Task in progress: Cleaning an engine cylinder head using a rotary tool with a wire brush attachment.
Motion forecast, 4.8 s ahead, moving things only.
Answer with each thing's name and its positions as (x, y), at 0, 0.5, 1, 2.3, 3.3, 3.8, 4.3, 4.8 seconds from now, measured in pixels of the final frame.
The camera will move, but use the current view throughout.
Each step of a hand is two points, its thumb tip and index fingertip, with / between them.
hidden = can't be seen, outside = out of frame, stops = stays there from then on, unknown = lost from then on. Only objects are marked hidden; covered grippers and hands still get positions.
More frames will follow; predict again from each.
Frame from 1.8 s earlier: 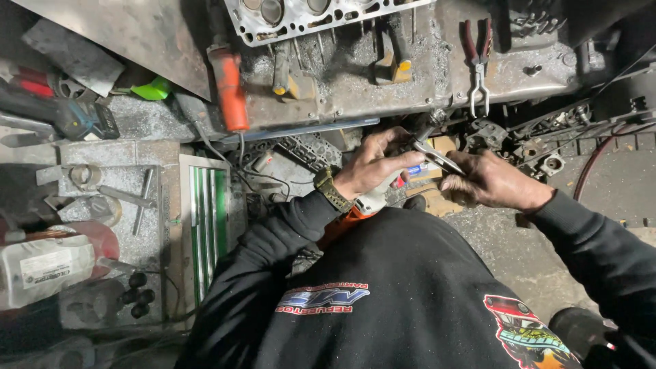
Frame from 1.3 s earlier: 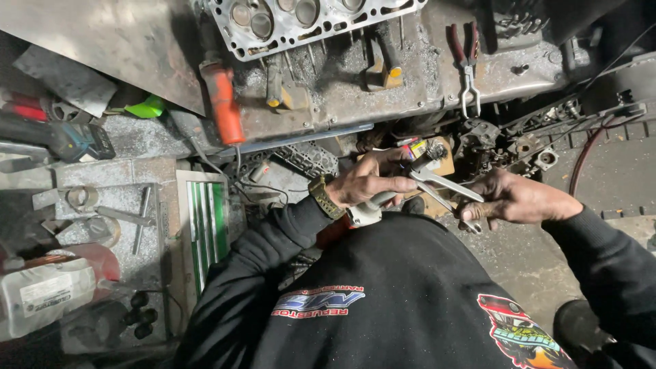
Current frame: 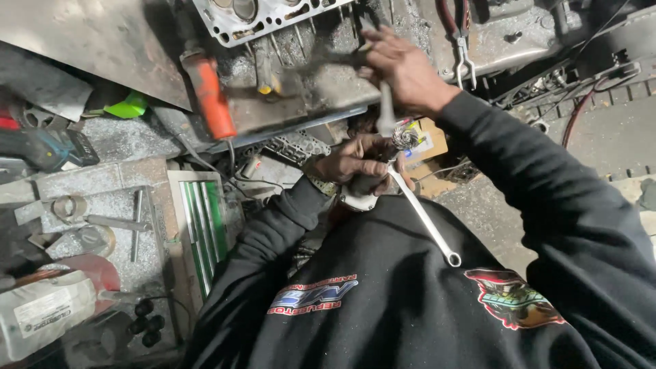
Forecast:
orange rotary grinder: (359, 195) (382, 191) (414, 191) (650, 139) (632, 137) (621, 139) (615, 141) (570, 158)
slim silver combination wrench: (423, 216) (443, 224) (473, 230) outside outside outside outside (599, 164)
large steel wrench: (383, 87) (486, 152) (600, 158) hidden hidden hidden hidden outside
small worn wire brush: (406, 136) (433, 142) (583, 115) hidden hidden hidden hidden hidden
left hand: (384, 173)/(399, 168) (412, 171)/(431, 167) (447, 178)/(459, 174) outside outside (654, 114)/(644, 115) (652, 115)/(644, 113) (577, 100)/(583, 102)
right hand: (361, 86)/(361, 71) (425, 171)/(431, 154) (550, 156)/(544, 142) outside outside outside outside outside

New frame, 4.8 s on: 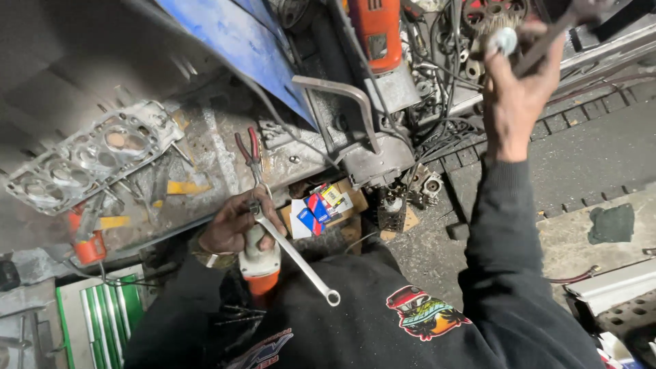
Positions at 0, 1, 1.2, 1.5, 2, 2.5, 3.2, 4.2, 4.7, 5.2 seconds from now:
orange rotary grinder: (260, 261) (180, 338) (174, 341) (177, 340) (184, 330) (186, 327) (188, 318) (202, 334) (173, 337) (177, 327)
slim silver combination wrench: (295, 257) (274, 287) (269, 289) (270, 289) (270, 280) (271, 290) (250, 253) (269, 280) (279, 296) (275, 290)
large steel wrench: (548, 41) (215, 273) (206, 292) (203, 291) (284, 229) (258, 237) (187, 262) outside (86, 352) (196, 201)
brass wire cup brush: (500, 42) (183, 246) (173, 258) (165, 272) (184, 255) (189, 251) (183, 243) hidden hidden (190, 268)
left hand: (254, 216)/(270, 212) (190, 292)/(208, 276) (181, 294)/(201, 275) (183, 292)/(200, 280) (182, 278)/(198, 269) (183, 274)/(202, 265) (183, 266)/(200, 259) (232, 292)/(233, 263) (207, 316)/(205, 284) (198, 297)/(206, 292)
right hand: (488, 52)/(512, 30) (203, 257)/(179, 246) (195, 267)/(169, 261) (196, 283)/(159, 271) (263, 222)/(253, 206) (253, 243)/(246, 233) (207, 285)/(183, 257) outside outside (182, 169)/(190, 175)

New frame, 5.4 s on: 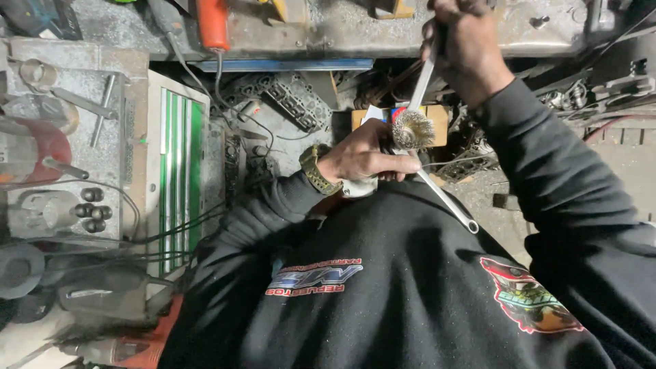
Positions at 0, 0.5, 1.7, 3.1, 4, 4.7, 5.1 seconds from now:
orange rotary grinder: (359, 188) (359, 187) (360, 179) (376, 149) (374, 142) (414, 133) (394, 125)
slim silver combination wrench: (445, 199) (447, 209) (425, 182) (416, 182) (416, 182) (423, 180) (436, 162)
large steel wrench: (425, 74) (421, 84) (455, 80) hidden hidden hidden hidden
brass wire cup brush: (413, 130) (407, 139) (379, 145) (366, 140) (395, 179) (441, 173) (426, 163)
left hand: (416, 169)/(414, 168) (411, 174)/(411, 173) (395, 175)/(410, 175) (398, 138)/(404, 129) (393, 167)/(394, 162) (430, 161)/(431, 157) (413, 150)/(421, 143)
right hand: (441, 1)/(435, 8) (439, 18)/(433, 23) (508, 47)/(516, 68) (467, 133)/(473, 133) (377, 215)/(377, 218) (378, 211)/(380, 218) (397, 188)/(397, 193)

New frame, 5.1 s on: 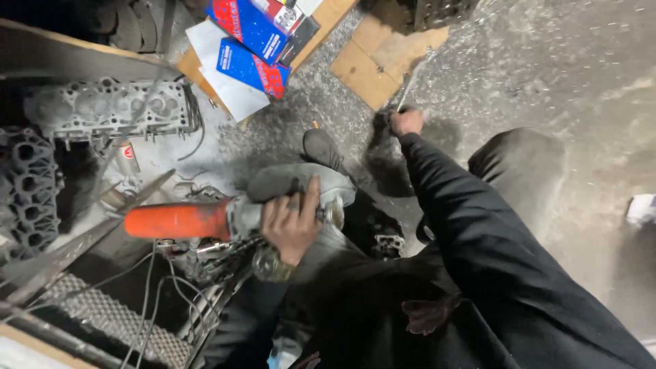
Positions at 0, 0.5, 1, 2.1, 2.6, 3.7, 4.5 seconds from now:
orange rotary grinder: (223, 219) (289, 223) outside outside outside outside outside
slim silver combination wrench: (406, 94) outside hidden hidden hidden hidden hidden
brass wire cup brush: (335, 213) (294, 222) outside hidden hidden hidden outside
left hand: (301, 201)/(312, 174) (302, 225)/(301, 210) outside unknown
right hand: (392, 111)/(398, 114) (372, 260)/(374, 247) outside unknown

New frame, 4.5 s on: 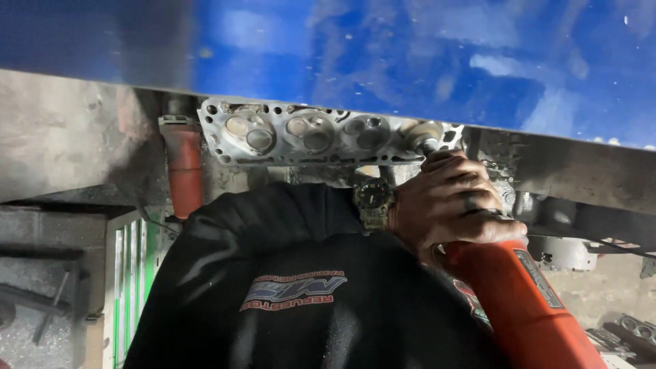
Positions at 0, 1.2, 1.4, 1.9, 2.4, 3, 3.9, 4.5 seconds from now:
orange rotary grinder: (497, 277) (500, 269) (496, 262) (514, 249) (553, 204) (543, 231) (526, 230) (575, 205)
brass wire cup brush: (422, 137) (415, 132) (417, 131) (430, 130) (447, 130) (461, 126) (447, 121) (429, 128)
left hand: (498, 250)/(524, 223) (470, 309)/(530, 224) (472, 281)/(516, 211) (485, 255)/(511, 189) (516, 230)/(515, 153) (498, 228)/(520, 171) (505, 238)/(538, 173) (552, 235)/(583, 154)
right hand: (494, 165)/(502, 167) (494, 165)/(500, 170) (495, 165)/(501, 172) (501, 165)/(507, 172) (502, 160)/(508, 168) (504, 162)/(510, 172) (525, 132)/(528, 151) (538, 136)/(573, 122)

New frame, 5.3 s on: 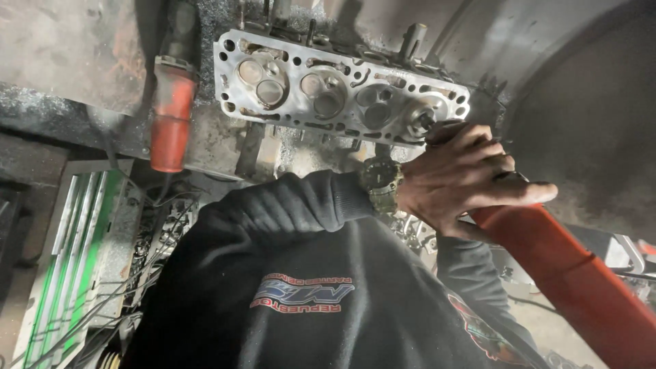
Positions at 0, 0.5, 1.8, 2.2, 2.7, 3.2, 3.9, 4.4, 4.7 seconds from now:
orange rotary grinder: (528, 236) (514, 239) (489, 242) (480, 245) (494, 238) (465, 238) (513, 204) (503, 187) (505, 196)
brass wire cup brush: (420, 120) (432, 116) (396, 118) (401, 110) (399, 102) (391, 108) (402, 118) stops
left hand: (493, 260)/(548, 195) (491, 240)/(526, 192) (465, 246)/(490, 209) (445, 246)/(485, 214) (460, 245)/(512, 203) (435, 245)/(475, 199) (485, 217)/(477, 151) (476, 218)/(457, 130) (481, 217)/(458, 142)
right hand: (520, 230)/(569, 167) (531, 221)/(579, 159) (472, 208)/(494, 169) (468, 210)/(490, 172) (466, 205)/(487, 170) (460, 203)/(481, 169) (447, 198)/(463, 161) (434, 197)/(447, 163) (429, 193)/(443, 160)

